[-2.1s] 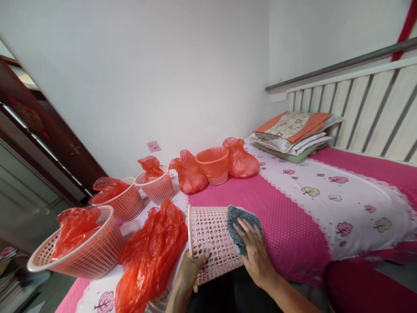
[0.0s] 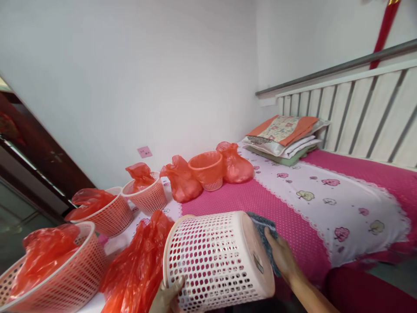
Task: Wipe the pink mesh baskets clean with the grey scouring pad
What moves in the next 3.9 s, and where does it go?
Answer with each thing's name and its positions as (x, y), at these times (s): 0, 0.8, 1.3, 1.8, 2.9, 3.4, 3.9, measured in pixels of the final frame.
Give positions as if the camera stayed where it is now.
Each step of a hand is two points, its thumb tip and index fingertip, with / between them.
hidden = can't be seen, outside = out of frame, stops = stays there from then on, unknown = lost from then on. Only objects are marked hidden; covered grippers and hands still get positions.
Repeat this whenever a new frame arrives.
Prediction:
empty pale pink mesh basket: (216, 261) (214, 257) (205, 249) (199, 244) hidden (214, 258) (217, 259)
grey scouring pad: hidden (230, 215) (229, 241) (232, 262) (281, 234) (226, 220) (250, 218)
left hand: (185, 275)/(187, 253) (180, 259)/(180, 248) (178, 250)/(179, 247) (164, 242)/(172, 249) unknown

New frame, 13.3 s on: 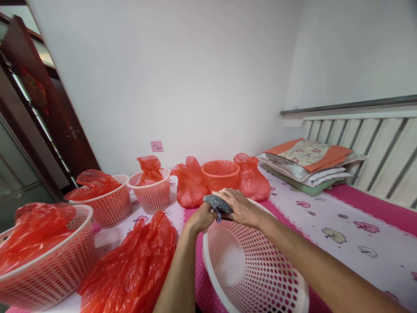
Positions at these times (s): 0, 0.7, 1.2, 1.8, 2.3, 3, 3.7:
empty pale pink mesh basket: (251, 262) (251, 267) (247, 273) (243, 262) (249, 273) (240, 264) (230, 224)
grey scouring pad: (218, 205) (223, 213) (216, 213) (265, 227) (258, 219) (250, 215) (270, 244)
left hand: (220, 215)/(226, 211) (222, 217)/(227, 211) (217, 221)/(219, 219) (210, 219)/(211, 221) (218, 221)/(225, 206) (209, 217)/(212, 218) (200, 205)/(204, 199)
right hand: (217, 215)/(209, 195) (216, 209)/(211, 197) (218, 218)/(214, 208) (257, 223)/(260, 214) (256, 217)/(247, 208) (245, 213)/(243, 204) (263, 234)/(262, 234)

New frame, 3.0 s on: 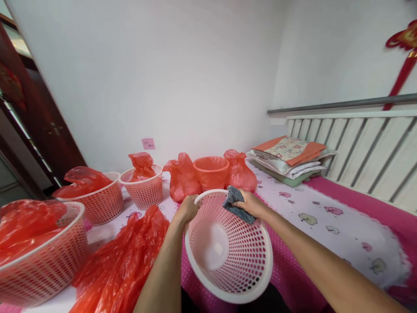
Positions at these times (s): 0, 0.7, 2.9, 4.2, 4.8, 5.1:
empty pale pink mesh basket: (227, 246) (220, 213) (217, 217) (202, 219) stops
grey scouring pad: (237, 204) (253, 227) (214, 267) (239, 254) (243, 249) (243, 247)
left hand: (200, 207)/(203, 207) (192, 197)/(196, 191) (189, 199)/(190, 203) (175, 200)/(176, 204) stops
right hand: (233, 202)/(232, 195) (247, 218)/(247, 220) (211, 259)/(206, 260) (246, 250)/(246, 242) (233, 253)/(233, 253) (257, 239)/(254, 241)

